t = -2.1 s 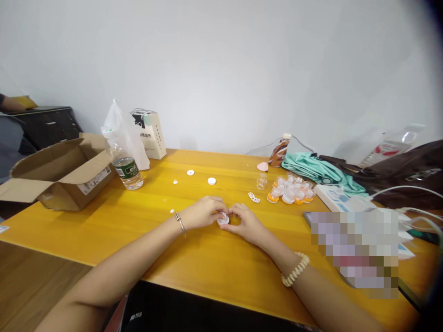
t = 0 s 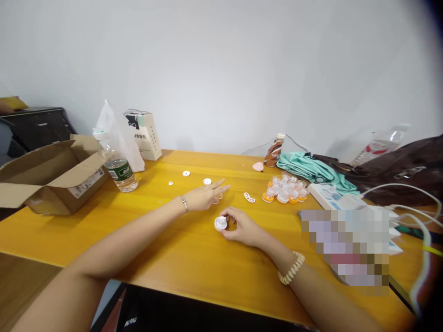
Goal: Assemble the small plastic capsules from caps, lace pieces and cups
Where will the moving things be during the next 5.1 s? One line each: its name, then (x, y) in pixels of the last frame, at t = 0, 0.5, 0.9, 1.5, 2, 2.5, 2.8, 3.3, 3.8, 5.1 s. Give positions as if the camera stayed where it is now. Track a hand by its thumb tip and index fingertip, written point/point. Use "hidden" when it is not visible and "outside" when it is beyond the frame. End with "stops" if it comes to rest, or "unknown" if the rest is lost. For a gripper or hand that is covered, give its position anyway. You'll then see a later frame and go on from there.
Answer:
white and orange capsule base: (221, 223) (223, 211) (223, 211) (223, 212) stops
clear plastic cup: (220, 196) (213, 199) (214, 204) (216, 208) (215, 207) (215, 209) (216, 206) (213, 210) (215, 212) (216, 209)
left hand: (217, 199)/(229, 188) (217, 205)/(219, 194) (220, 210)/(221, 199) (219, 208)/(212, 211) (216, 211)/(217, 207) (215, 211)/(219, 206) (216, 206)/(220, 195) (214, 217)/(221, 205) (214, 213)/(219, 202) (215, 213)/(217, 205)
right hand: (222, 230)/(221, 221) (221, 218)/(222, 209) (220, 217)/(220, 207) (223, 217)/(219, 207) (219, 217)/(219, 207) (219, 218)/(218, 209) (218, 216)/(218, 210) (216, 219)/(216, 213) stops

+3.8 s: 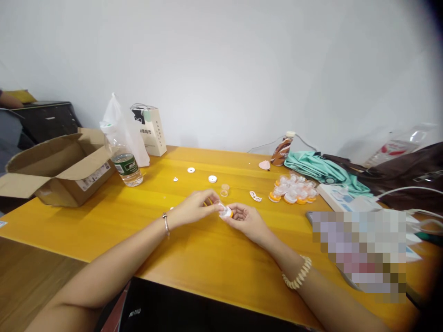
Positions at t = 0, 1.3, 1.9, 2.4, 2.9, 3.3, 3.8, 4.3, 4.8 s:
white and orange capsule base: (226, 213) (228, 212) (231, 217) (229, 212) (229, 208) (232, 215) (228, 206) (236, 222) (234, 216)
clear plastic cup: (222, 210) (223, 207) (226, 212) (227, 203) (225, 201) (228, 205) (227, 200) hidden hidden
left hand: (221, 211)/(227, 200) (222, 210)/(224, 203) (229, 209)/(226, 208) (230, 217)/(231, 214) (232, 212)/(228, 208) (233, 220)/(234, 217) (232, 213)/(232, 203) (235, 222)/(239, 221) (237, 221)/(235, 214)
right hand: (223, 218)/(223, 211) (225, 217)/(224, 211) (226, 220)/(225, 221) (232, 214)/(225, 218) (231, 213)/(225, 216) (236, 216)/(229, 221) (229, 210)/(230, 199) (234, 204)/(230, 202) (233, 204)/(232, 204)

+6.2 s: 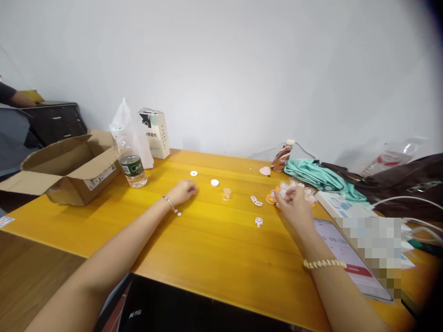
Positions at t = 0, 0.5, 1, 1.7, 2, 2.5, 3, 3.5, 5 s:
white disc with center hole: (194, 173) (194, 173) (194, 173) (194, 173) (194, 173) (196, 174) (212, 214) (212, 214) (222, 223)
small white round insert: (182, 181) (182, 181) (182, 181) (182, 181) (182, 181) (182, 181) (222, 223) hidden hidden
left hand: (197, 192)/(198, 195) (222, 218)/(222, 221) (168, 192)/(168, 191) (189, 201)/(193, 202) (203, 198)/(210, 195) (191, 183)/(196, 178) (200, 218)/(215, 218) (200, 204)/(211, 201) (218, 225)/(226, 218)
right hand: (274, 192)/(286, 193) (251, 203)/(254, 208) (237, 217)/(236, 220) (235, 218)/(233, 220) (233, 218)/(232, 220) (234, 217)/(233, 218) (216, 228)/(218, 217) (210, 220)/(211, 211) (217, 230)/(220, 228)

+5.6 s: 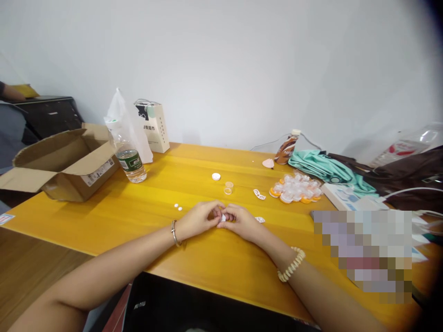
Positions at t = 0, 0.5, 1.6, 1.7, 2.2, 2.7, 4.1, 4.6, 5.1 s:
left hand: (222, 219)/(227, 211) (221, 218)/(226, 210) (220, 218)/(228, 207) (220, 217)/(229, 206) (211, 207)/(214, 200) (180, 209)/(178, 205) (186, 215)/(184, 207) (182, 204)/(184, 206) (180, 202)/(183, 205)
right hand: (218, 224)/(221, 223) (219, 223)/(221, 220) (219, 222)/(220, 216) (219, 222)/(220, 215) (220, 223)/(221, 215) (220, 223)/(221, 216) (221, 224)/(222, 213) (228, 207)/(230, 203) (232, 201)/(232, 204)

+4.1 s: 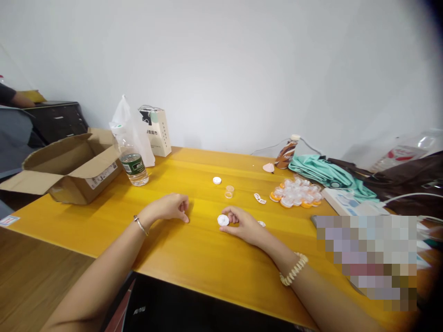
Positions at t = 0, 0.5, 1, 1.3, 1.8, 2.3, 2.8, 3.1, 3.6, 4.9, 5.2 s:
white disc with center hole: (223, 219) (223, 220) (223, 220) (223, 220) (224, 220) (223, 220) (223, 219) (226, 217) (226, 214) (230, 210) (229, 212)
white round cap: (217, 180) (217, 180) (217, 180) (217, 180) (217, 180) (217, 180) (217, 180) (217, 180) (217, 180) (223, 207) (226, 209)
tiny white plastic piece: hidden hidden hidden (212, 210) (228, 211) hidden hidden hidden hidden hidden hidden
left hand: (188, 218)/(185, 211) (183, 208)/(185, 209) (181, 205)/(184, 208) (211, 211)/(212, 211) (227, 223)/(224, 212) (225, 227)/(226, 218) (224, 225)/(228, 214) (223, 222)/(231, 207) (215, 195)/(216, 186) (225, 206)/(226, 202) (228, 213)/(228, 207)
right hand: (222, 228)/(223, 217) (229, 210)/(230, 207) (233, 205)/(233, 208) (224, 214)/(223, 210) (229, 213)/(225, 213) (228, 221)/(226, 225) (231, 214)/(228, 216) (227, 220)/(227, 208) (225, 220)/(226, 210) (225, 215)/(230, 205) (224, 219)/(227, 209)

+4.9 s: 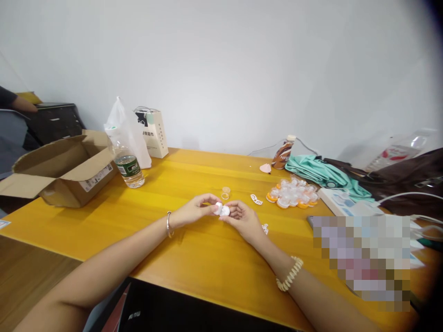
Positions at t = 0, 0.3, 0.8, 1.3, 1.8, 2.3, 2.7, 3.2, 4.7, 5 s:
white disc with center hole: (225, 211) (224, 213) (222, 215) (222, 216) (222, 215) (221, 215) (222, 214) (217, 217) (213, 225) (213, 225)
white round cap: (218, 208) (221, 210) (220, 213) (219, 214) (220, 214) (219, 213) (220, 212) (216, 215) (213, 223) (213, 223)
white lace piece: (265, 229) (265, 229) (265, 229) (265, 229) (265, 229) (265, 229) (265, 229) hidden (249, 239) (232, 228)
left hand: (220, 208)/(221, 204) (223, 214)/(224, 208) (224, 216)/(220, 211) (224, 219)/(221, 212) (223, 217)/(220, 214) (223, 222)/(222, 214) (224, 220)/(224, 211) (219, 224)/(220, 214) (235, 214)/(236, 218) (226, 214)/(225, 217)
right hand: (220, 217)/(226, 207) (219, 220)/(223, 210) (221, 222)/(221, 213) (219, 223)/(222, 214) (218, 223)/(222, 213) (219, 222)/(222, 212) (219, 220)/(224, 210) (229, 216)/(231, 204) (237, 232)/(240, 230) (230, 222)/(229, 220)

